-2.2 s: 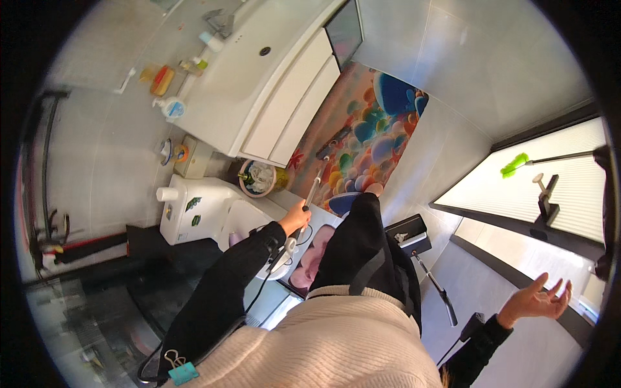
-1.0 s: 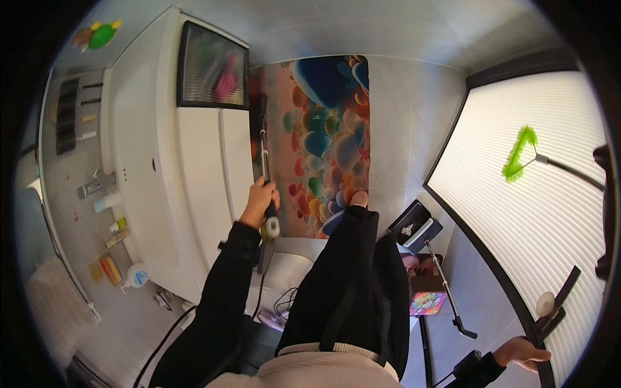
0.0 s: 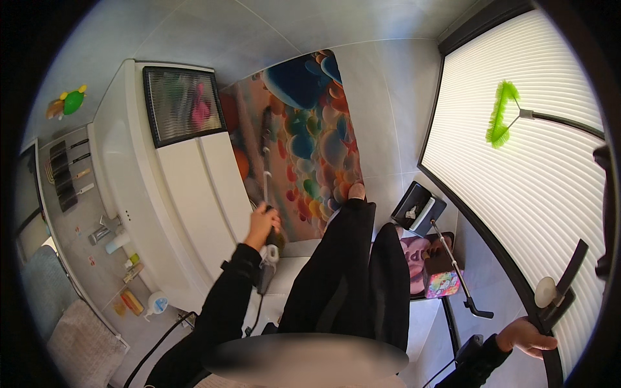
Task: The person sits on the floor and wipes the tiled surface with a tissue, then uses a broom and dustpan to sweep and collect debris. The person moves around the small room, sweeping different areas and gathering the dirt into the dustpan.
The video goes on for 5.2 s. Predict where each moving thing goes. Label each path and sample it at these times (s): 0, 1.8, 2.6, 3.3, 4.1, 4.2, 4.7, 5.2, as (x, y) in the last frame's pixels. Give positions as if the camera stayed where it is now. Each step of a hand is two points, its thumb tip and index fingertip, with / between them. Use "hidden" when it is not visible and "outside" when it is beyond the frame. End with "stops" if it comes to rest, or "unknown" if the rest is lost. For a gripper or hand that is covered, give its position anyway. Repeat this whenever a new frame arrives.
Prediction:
long-handled black broom: (267, 177) (317, 108) (392, 85) (392, 114) (330, 137) (337, 158) (323, 199) (336, 236)
black-framed ribbed glass door: (519, 175) (537, 182) (551, 185) (545, 182) (542, 187) (541, 183) (545, 181) (549, 190)
left hand: (276, 212)/(271, 205) (322, 157)/(316, 139) (392, 123)/(388, 115) (364, 157)/(366, 137) (319, 184)/(316, 169) (325, 209)/(321, 191) (297, 266)/(295, 247) (327, 278)/(328, 260)
right hand: (554, 346)/(557, 331) (547, 340)/(547, 325) (541, 339)/(540, 324) (547, 343)/(536, 322) (552, 336)/(540, 321) (552, 334)/(541, 319) (546, 315)/(553, 325) (524, 312)/(549, 329)

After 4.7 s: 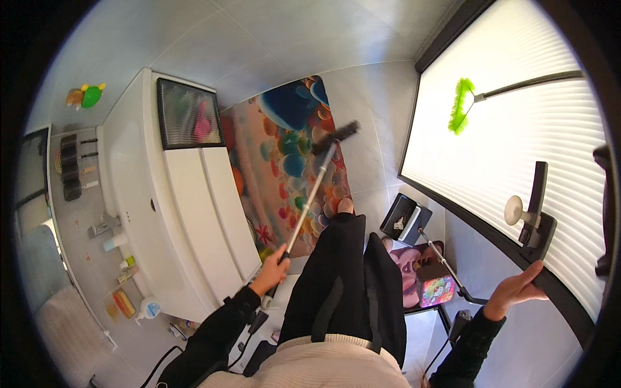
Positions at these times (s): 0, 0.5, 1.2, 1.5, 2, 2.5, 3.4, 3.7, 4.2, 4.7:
long-handled black broom: (310, 199) (324, 233) (279, 259) (282, 259) (273, 254) (276, 255) (269, 224) (300, 223) (379, 267) (391, 274)
black-framed ribbed glass door: (505, 145) (509, 150) (524, 132) (499, 86) outside outside (430, 86) stops
left hand: (288, 262)/(286, 245) (317, 273)/(317, 258) (300, 275)/(295, 275) (306, 281)/(302, 282) (298, 277)/(295, 277) (301, 278)/(297, 278) (286, 248)/(285, 251) (311, 238)/(310, 242) (374, 300)/(372, 295) (395, 297)/(392, 296)
right hand: (539, 261)/(551, 272) (512, 258)/(546, 269) (511, 220)/(535, 207) (496, 162)/(530, 144) (422, 17)/outside outside (454, 296)/(472, 271) (451, 295)/(465, 275) (476, 302)/(481, 294) (469, 305)/(474, 292)

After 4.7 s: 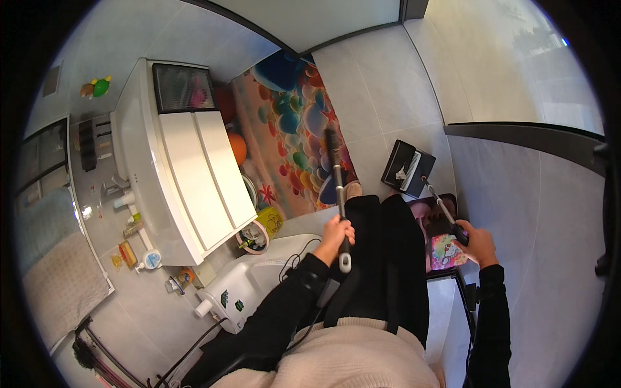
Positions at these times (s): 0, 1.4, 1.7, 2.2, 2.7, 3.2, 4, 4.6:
long-handled black broom: (340, 192) (345, 227) (338, 225) (329, 192) (319, 164) (305, 88) (378, 46) (370, 72)
long-handled black dustpan: (408, 170) (410, 170) (410, 170) (410, 170) (409, 170) (412, 169) (376, 195) (374, 198)
left hand: (349, 221)/(345, 220) (350, 241)/(346, 244) (326, 258)/(328, 251) (341, 206)/(338, 210) (312, 198)/(311, 193) (299, 119)/(294, 114) (369, 61)/(365, 63) (329, 88)/(330, 88)
right hand: (454, 242)/(460, 224) (458, 237)/(464, 222) (459, 237)/(465, 222) (457, 237)/(464, 222) (441, 252)/(443, 238) (398, 279)/(407, 268) (323, 275)/(331, 272) (310, 276)/(320, 273)

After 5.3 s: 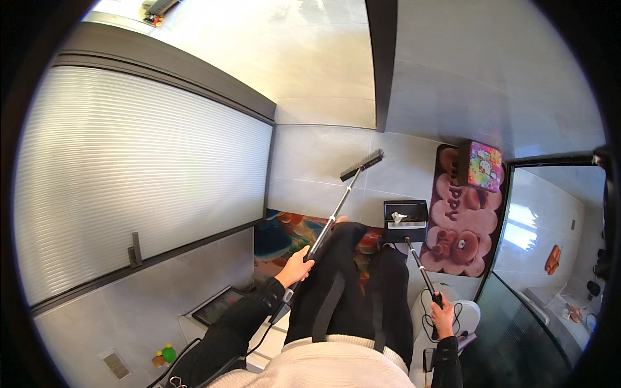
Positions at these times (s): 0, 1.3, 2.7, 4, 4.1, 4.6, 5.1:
long-handled black broom: (332, 218) (287, 144) (390, 170) (412, 255) (406, 250) (382, 253) (402, 269)
long-handled black dustpan: (406, 220) (360, 186) (391, 241) (389, 271) (389, 272) (397, 281) (390, 282)
left hand: (312, 263)/(310, 249) (257, 182)/(261, 170) (347, 177)/(359, 171) (388, 264)/(389, 262) (381, 253)/(378, 254) (350, 269)/(354, 262) (385, 273)/(380, 272)
right hand: (432, 304)/(435, 295) (365, 286)/(372, 279) (362, 323)/(367, 320) (345, 342)/(352, 338) (347, 344)/(354, 340) (356, 342)/(363, 338) (348, 351)/(354, 346)

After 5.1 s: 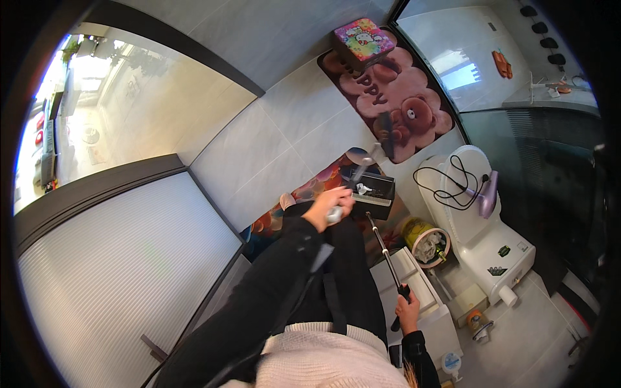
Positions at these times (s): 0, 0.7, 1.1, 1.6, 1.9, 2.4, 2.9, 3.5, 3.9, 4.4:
long-handled black broom: (362, 169) (318, 186) (253, 207) (329, 252) (292, 233) (298, 248) (256, 225) (216, 203) (248, 163) (240, 166)
long-handled black dustpan: (373, 196) (360, 195) (357, 185) (353, 140) (348, 158) (340, 182) (330, 164) (296, 150) (297, 137) (311, 129)
left hand: (350, 188)/(345, 191) (302, 217)/(303, 211) (243, 249)/(248, 236) (310, 272)/(311, 270) (265, 254)/(269, 248) (273, 275)/(275, 263) (234, 269)/(235, 253) (202, 242)/(208, 228) (243, 190)/(244, 194) (238, 206)/(242, 199)
right hand: (399, 296)/(401, 286) (398, 294)/(401, 285) (387, 299)/(390, 288) (383, 313)/(390, 298) (377, 316)/(384, 300) (374, 321)/(379, 306) (359, 307)/(368, 292) (353, 294)/(361, 278) (369, 285)/(376, 267) (407, 212)/(406, 199)

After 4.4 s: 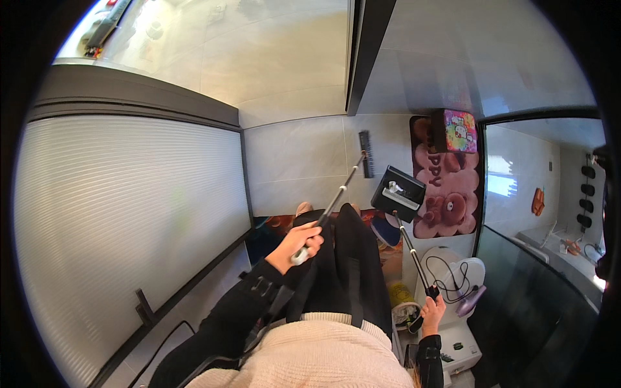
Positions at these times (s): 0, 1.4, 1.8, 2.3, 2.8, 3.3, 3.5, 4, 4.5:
long-handled black broom: (339, 194) (291, 192) (277, 188) (291, 194) (304, 204) (299, 210) (338, 220) (309, 202) (331, 225)
long-handled black dustpan: (399, 194) (371, 175) (372, 174) (376, 175) (379, 178) (382, 180) stops
left hand: (319, 227)/(322, 221) (298, 235)/(295, 233) (285, 229)/(284, 225) (283, 246)/(277, 233) (281, 258)/(277, 238) (310, 252)/(307, 251) (332, 268)/(330, 256) (310, 247)/(311, 241) (315, 272)/(314, 257)
right hand: (429, 297)/(432, 287) (430, 215)/(426, 205) (432, 212)/(428, 204) (434, 210)/(429, 203) (438, 210)/(434, 204) stops

